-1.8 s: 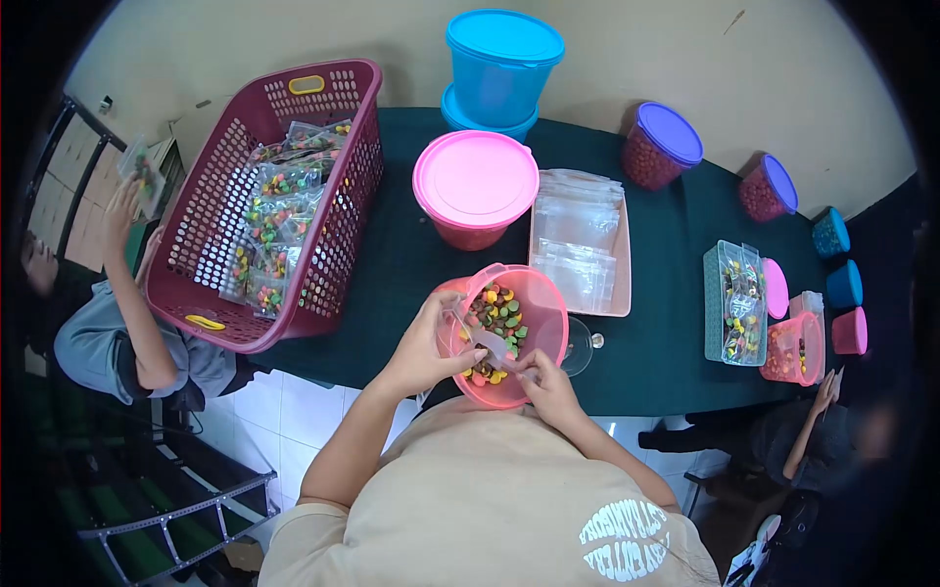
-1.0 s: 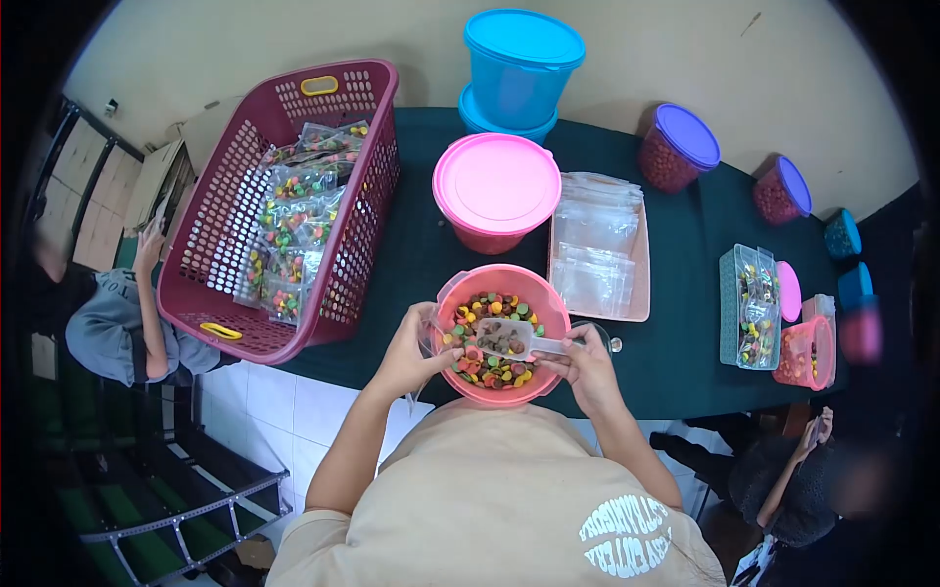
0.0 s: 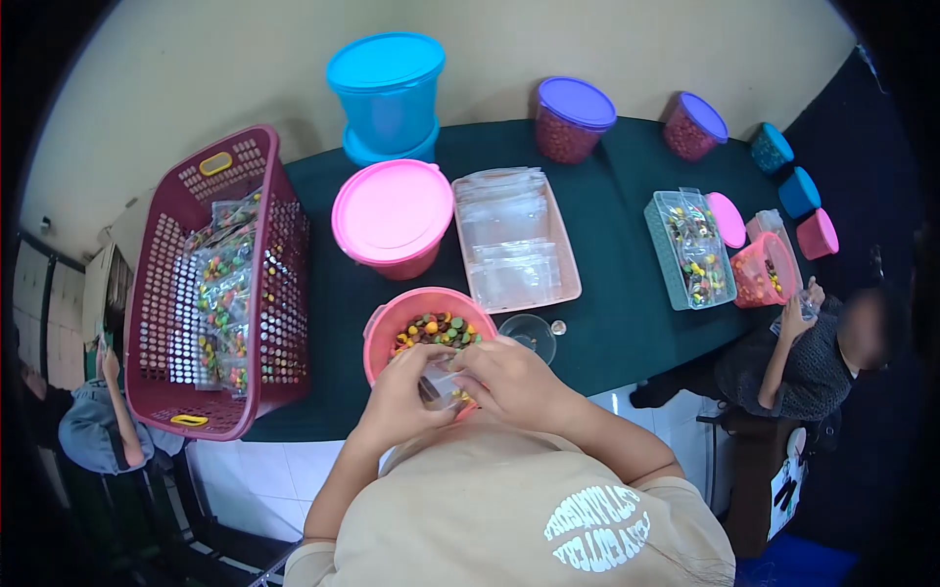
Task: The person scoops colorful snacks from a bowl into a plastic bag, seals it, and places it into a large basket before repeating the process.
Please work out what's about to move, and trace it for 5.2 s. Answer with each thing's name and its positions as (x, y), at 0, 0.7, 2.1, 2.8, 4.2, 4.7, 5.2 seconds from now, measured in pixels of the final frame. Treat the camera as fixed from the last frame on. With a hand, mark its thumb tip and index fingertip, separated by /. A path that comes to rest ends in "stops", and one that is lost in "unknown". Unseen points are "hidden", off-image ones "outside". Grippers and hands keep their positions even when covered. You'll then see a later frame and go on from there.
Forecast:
pink snack bowl: (427, 345) (427, 345) (427, 345) (474, 352) (438, 354) stops
translucent plastic scoop: (445, 379) (476, 397) (486, 365) (489, 350) (482, 361) (481, 354) (481, 339)
clear zip bag: (438, 387) (468, 406) (350, 378) (409, 374) (383, 385) (393, 376) (417, 378)
left hand: (460, 406)/(447, 353) (488, 429)/(489, 375) (370, 369)/(344, 349) (438, 375)/(415, 349) (406, 372)/(388, 353) (409, 389)/(376, 355) (438, 402)/(407, 351)
right hand: (460, 383)/(459, 367) (506, 416)/(501, 404) (519, 368)/(515, 361) (510, 374)/(503, 363) (530, 349)/(532, 344) (540, 341)/(549, 337) (542, 304)/(548, 298)

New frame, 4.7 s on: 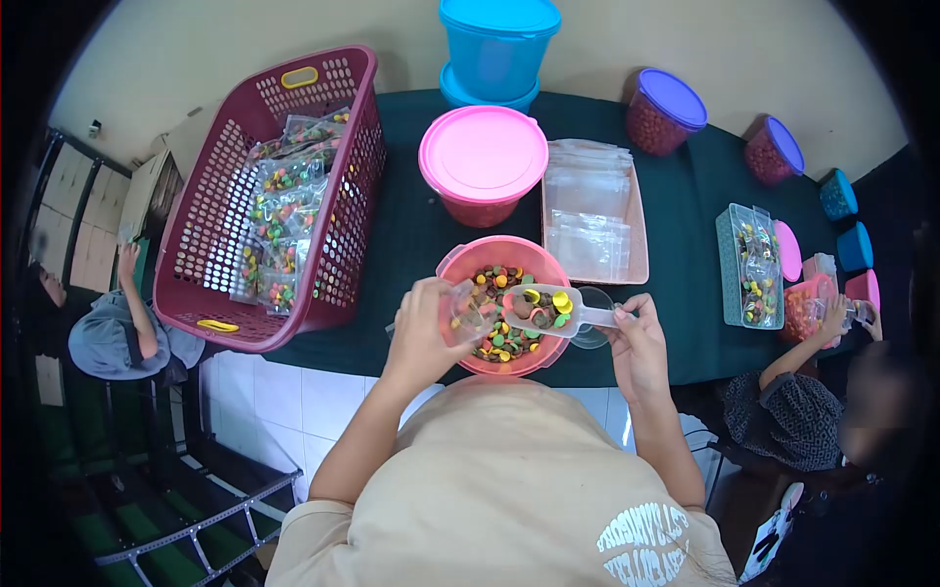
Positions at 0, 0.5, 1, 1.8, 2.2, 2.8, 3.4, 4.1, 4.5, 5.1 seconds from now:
translucent plastic scoop: (557, 311) (571, 297) (583, 320) (649, 310) (608, 322) stops
clear zip bag: (461, 316) (492, 320) (523, 333) (452, 318) (508, 315) (501, 308) (488, 322) (540, 346) (559, 354) (422, 357)
left hand: (474, 333)/(449, 289) (508, 350)/(487, 290) (546, 361)/(539, 301) (470, 330)/(469, 268) (523, 350)/(522, 284) (518, 311)/(482, 258) (511, 346)/(478, 282) (534, 363)/(546, 311) (554, 381)/(569, 319) (438, 384)/(414, 322)
right hand: (620, 310)/(628, 309) (638, 270)/(644, 267) (617, 289)/(624, 272) (687, 311)/(686, 308) (625, 338)/(641, 325) (609, 353)/(631, 334) (637, 354)/(657, 345) (647, 359)/(662, 352) (586, 369)/(593, 339) (499, 208)/(501, 192)

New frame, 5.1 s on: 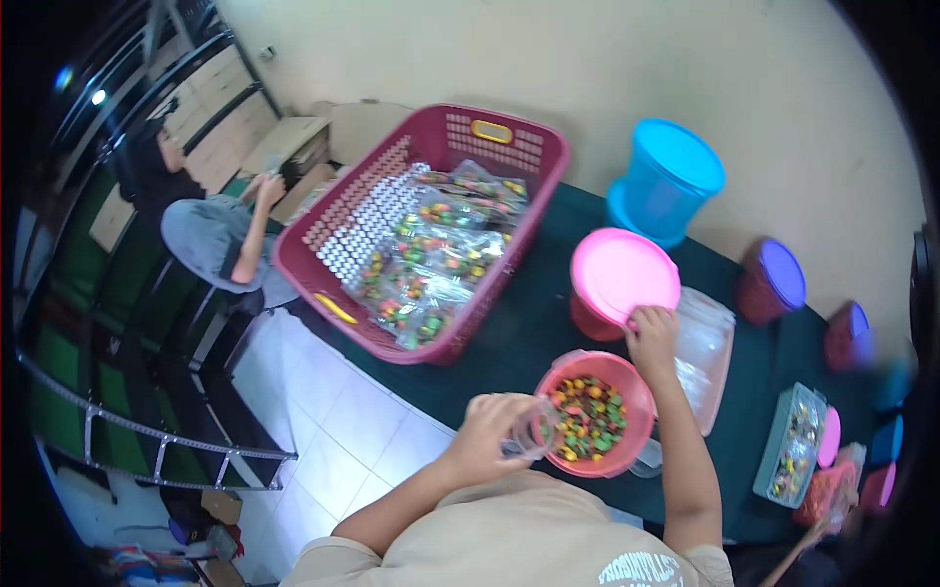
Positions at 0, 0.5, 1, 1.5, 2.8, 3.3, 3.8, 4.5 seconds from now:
clear zip bag: (532, 430) (472, 399) (501, 406) (565, 434) (651, 469) (652, 465) (651, 461) (655, 468)
round pink lid: (626, 277) (609, 330) (597, 410) stops
left hand: (531, 456)/(542, 400) (467, 425)/(489, 372) (497, 428)/(522, 382) (550, 459)/(580, 393) (653, 474)/(650, 466) (649, 469)/(642, 464) (636, 462)/(618, 459) (645, 458)/(653, 450)
right hand: (624, 332)/(631, 319) (603, 386)/(608, 378) (567, 468)/(576, 467) (566, 472)/(593, 437) (655, 473)/(657, 468) (654, 468)/(655, 464) (670, 463)/(669, 461) (663, 461)/(684, 452)

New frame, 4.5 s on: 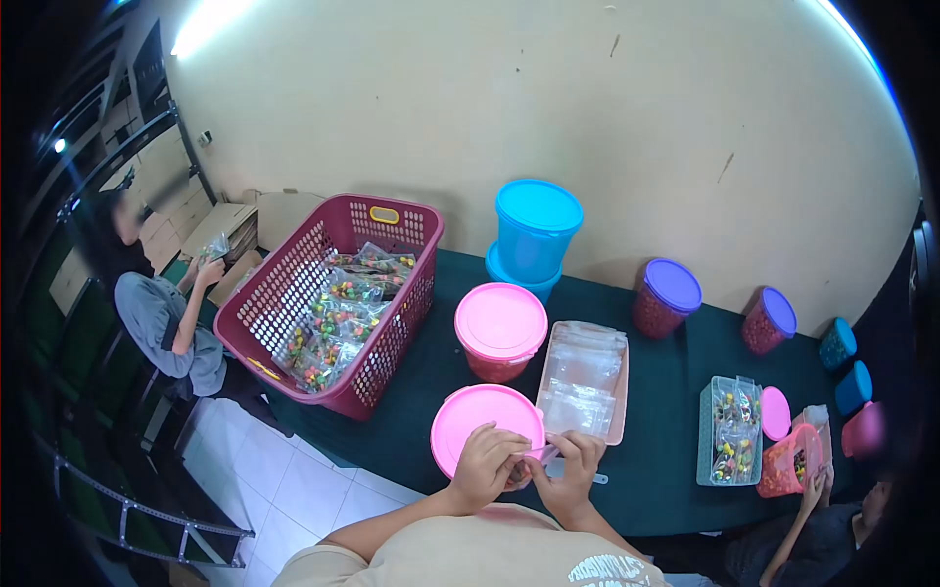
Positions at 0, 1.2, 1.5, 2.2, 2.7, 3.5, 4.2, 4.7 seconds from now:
clear zip bag: (529, 462) (451, 460) (348, 376) (311, 279) (317, 283) (326, 263) (336, 259) (324, 261)
left hand: (518, 456)/(525, 448) (429, 449)/(434, 445) (319, 335)/(338, 348) (302, 270)/(316, 274) (308, 276)/(324, 283) (311, 284)/(318, 279) (314, 285)/(316, 296) (307, 278)/(318, 281)
right hand: (534, 455)/(549, 443) (471, 450)/(483, 452) (345, 375)/(372, 349) (316, 267)/(325, 268) (312, 286)/(321, 284) (318, 298)/(329, 295) (326, 284)/(330, 292) (320, 294)/(320, 300)

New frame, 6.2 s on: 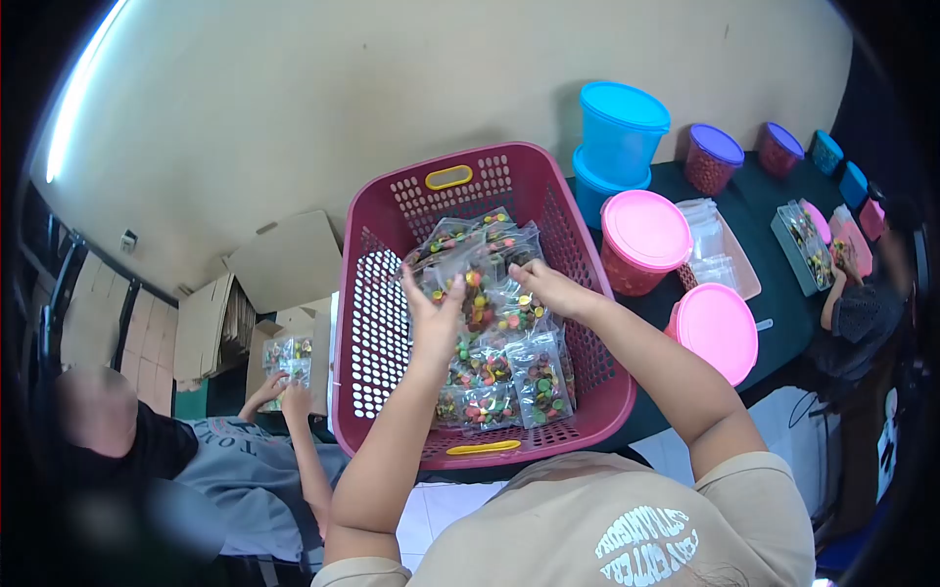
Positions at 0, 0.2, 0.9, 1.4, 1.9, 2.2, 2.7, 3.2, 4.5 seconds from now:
clear zip bag: (496, 291) (493, 297) (540, 281) stops
clear zip bag: hidden hidden hidden hidden (711, 279) (714, 282) (753, 274) (721, 291) (721, 387)
left hand: (460, 280)/(413, 268) (456, 277)/(407, 261) (523, 342)/(527, 335) (704, 362)/(704, 353) (724, 345)/(724, 338) (725, 349)/(725, 342) (742, 340)/(734, 329) (731, 325)/(725, 328) (727, 417)/(742, 347)
right hand: (502, 274)/(516, 279) (502, 285)/(522, 272) (726, 366)/(728, 359) (741, 291)/(742, 288) (714, 305)/(710, 271) (715, 287)/(718, 280) (764, 262)/(760, 266) (762, 332)/(753, 330) (720, 378)/(715, 380)

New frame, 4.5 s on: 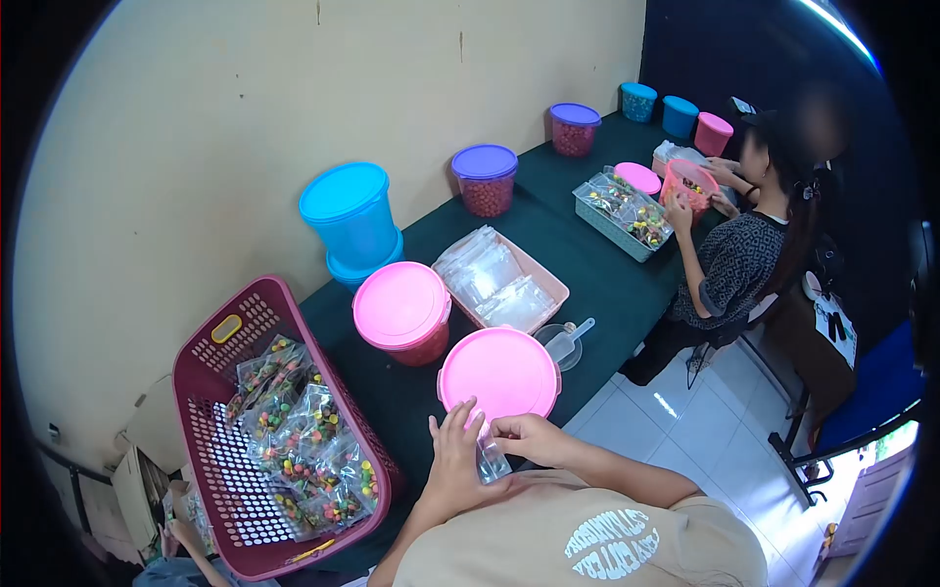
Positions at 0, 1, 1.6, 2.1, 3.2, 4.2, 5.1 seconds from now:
pink snack bowl: (499, 384) (499, 384) (499, 384) (499, 384) (499, 384) (525, 361) (508, 374)
translucent plastic scoop: (567, 342) (567, 342) (567, 342) (567, 342) (570, 335) (537, 385) (525, 355)
clear zip bag: (489, 455) (506, 423) (458, 438) (465, 502) (459, 430) (502, 406) (476, 420)
round pink lid: (498, 377) (498, 377) (497, 384) (429, 313) (408, 293) stops
left hand: (516, 477)/(487, 415) (517, 418)/(499, 401) (477, 418)/(432, 423) (484, 484)/(441, 495) (470, 412)/(441, 417) (521, 393)/(478, 388) (499, 415)/(460, 396)
right hand: (489, 444)/(487, 446) (522, 407)/(529, 401) (558, 402)/(550, 397) (473, 342)/(470, 335) (589, 333)/(591, 325) (551, 373)/(548, 372) (545, 333)/(541, 336)

